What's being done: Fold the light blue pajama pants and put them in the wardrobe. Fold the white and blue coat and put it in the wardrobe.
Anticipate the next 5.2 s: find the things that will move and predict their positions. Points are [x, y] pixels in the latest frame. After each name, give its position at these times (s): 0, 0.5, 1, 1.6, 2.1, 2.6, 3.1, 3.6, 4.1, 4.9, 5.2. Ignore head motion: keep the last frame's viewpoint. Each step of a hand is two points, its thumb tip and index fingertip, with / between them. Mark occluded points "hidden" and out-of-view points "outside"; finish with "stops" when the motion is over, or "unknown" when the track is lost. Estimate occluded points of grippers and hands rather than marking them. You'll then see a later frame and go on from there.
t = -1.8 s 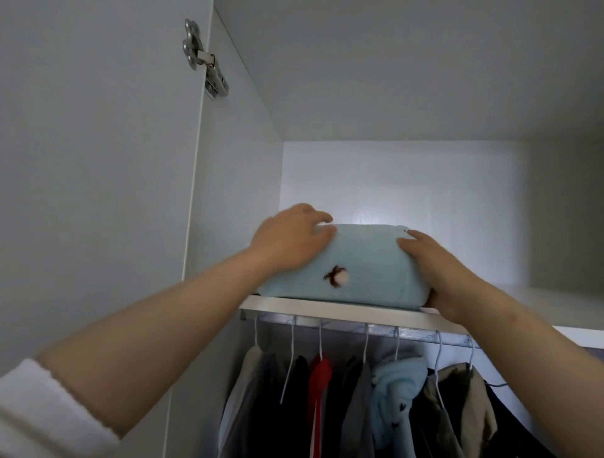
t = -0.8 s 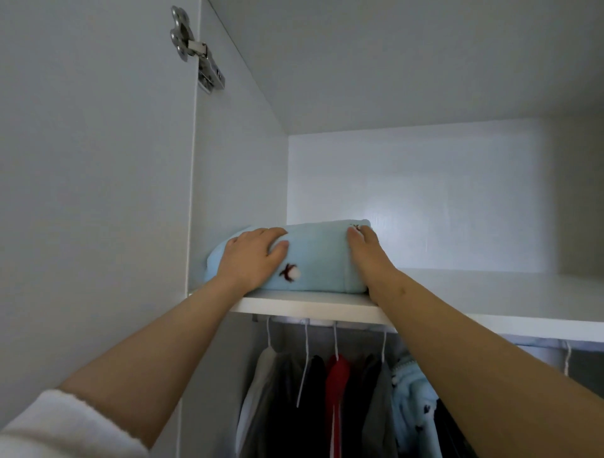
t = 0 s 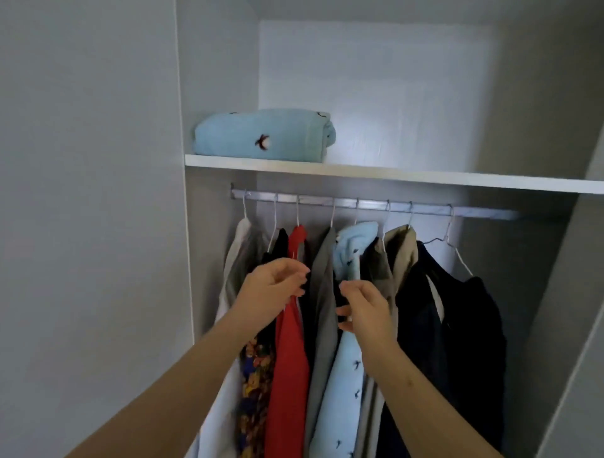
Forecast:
left hand: [300, 273]/[309, 274] outside unknown
right hand: [341, 283]/[337, 288] outside unknown

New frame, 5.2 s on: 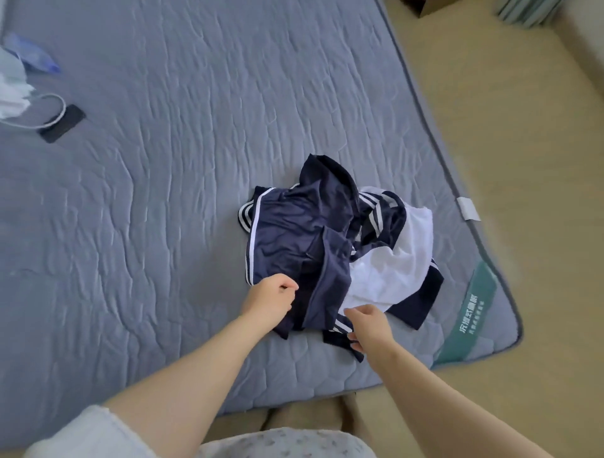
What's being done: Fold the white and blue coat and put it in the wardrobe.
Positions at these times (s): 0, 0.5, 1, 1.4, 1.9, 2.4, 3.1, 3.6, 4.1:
white and navy zip-up jacket: [379, 263] [379, 263] [387, 257] [387, 264] [380, 275] [370, 278] [411, 179] [444, 221] [402, 299]
left hand: [287, 286]/[301, 289] [313, 286]/[328, 273] [323, 277]/[342, 256] [336, 299]/[335, 302] [323, 318]/[315, 332] [291, 238]/[308, 234] unknown
right hand: [348, 309]/[347, 314] [323, 292]/[342, 268] [378, 299]/[369, 293] [376, 328]/[380, 328] [442, 330]/[410, 311] [448, 288]/[430, 286] outside unknown

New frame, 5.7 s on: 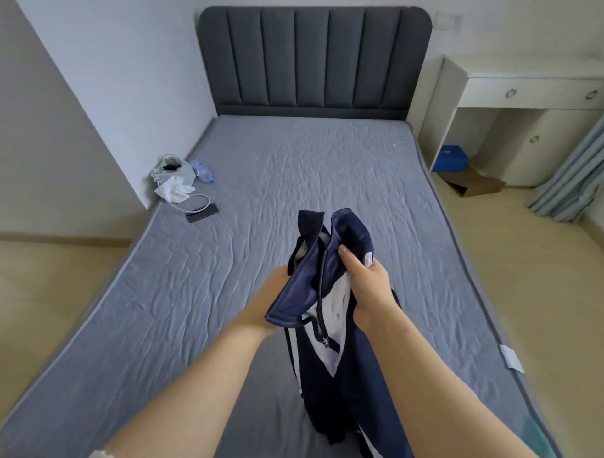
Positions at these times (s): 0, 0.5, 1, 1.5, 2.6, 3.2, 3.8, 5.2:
white and navy zip-up jacket: [335, 330] [185, 344] [205, 278] [227, 291] [253, 308] [223, 306] [225, 327] [235, 329]
right hand: [337, 246]/[333, 246] [181, 283]/[181, 284] [221, 201]/[238, 195] [224, 291]/[237, 283] [236, 364]/[252, 349] [229, 357]/[232, 339] [186, 428]/[205, 394] [267, 436]/[263, 429]

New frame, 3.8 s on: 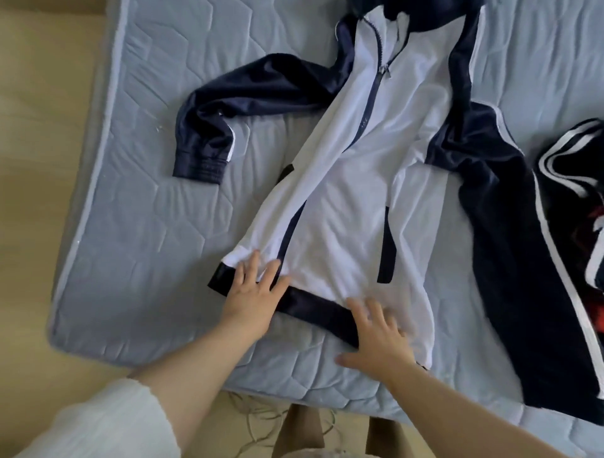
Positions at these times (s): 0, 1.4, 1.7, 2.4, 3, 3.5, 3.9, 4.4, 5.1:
white and navy zip-up jacket: [354, 179] [386, 188] [361, 205] [362, 199] [364, 188] [363, 192] [363, 195] [357, 182] [372, 213]
left hand: [262, 303]/[285, 264] [303, 298]/[321, 284] [248, 365]/[273, 337] [280, 88]/[280, 100] [203, 88]/[201, 84] [219, 87]/[221, 87] [194, 139]/[197, 144] [139, 45]/[148, 44] [360, 148]/[365, 116]
right hand: [337, 348]/[350, 293] [489, 380]/[483, 370] [435, 408]/[425, 376] [345, 173]/[347, 145] [340, 177]/[349, 149] [333, 193]/[347, 152] [331, 192]/[347, 150] [329, 194]/[347, 149] [486, 156]/[491, 125]

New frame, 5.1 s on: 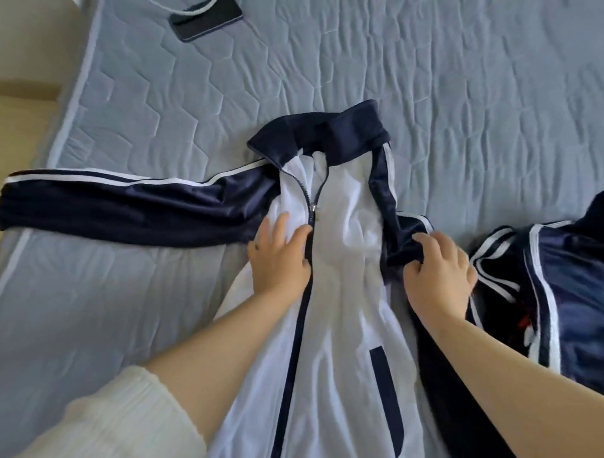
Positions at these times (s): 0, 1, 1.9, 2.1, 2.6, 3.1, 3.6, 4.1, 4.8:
white and navy zip-up jacket: [316, 316] [277, 294] [286, 289] [291, 285] [334, 279] [318, 285] [295, 289] [295, 289] [308, 318]
left hand: [299, 252]/[302, 221] [343, 199]/[362, 182] [385, 188]/[383, 184] [416, 205]/[428, 181] outside [585, 243]/[567, 191] [391, 296]/[395, 275] outside/[285, 401] outside
right hand: [417, 265]/[418, 234] [412, 250]/[421, 246] [503, 260]/[502, 272] [502, 245]/[499, 262] outside outside [487, 321]/[478, 312] [384, 435]/[391, 394] outside

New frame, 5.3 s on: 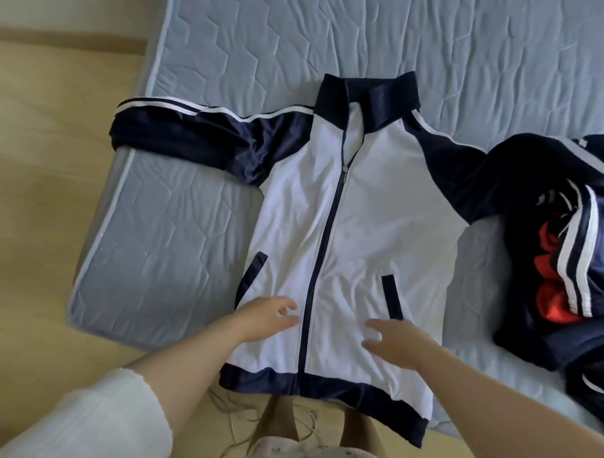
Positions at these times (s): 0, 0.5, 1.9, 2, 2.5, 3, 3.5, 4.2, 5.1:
white and navy zip-up jacket: [340, 246] [340, 246] [301, 213] [315, 223] [341, 257] [342, 249] [339, 249] [333, 251] [341, 253]
left hand: [301, 316]/[298, 306] [227, 175]/[234, 181] [148, 92]/[154, 84] [202, 102]/[209, 88] [404, 222]/[422, 198] [430, 204]/[435, 178] [465, 185]/[468, 166] [417, 171]/[422, 164] [353, 202]/[323, 183]
right hand: [361, 338]/[362, 317] [305, 200]/[301, 182] [248, 148]/[265, 138] [271, 125]/[276, 127] [435, 180]/[425, 178] [498, 179]/[521, 189] outside [514, 154]/[516, 168] [414, 245]/[398, 222]

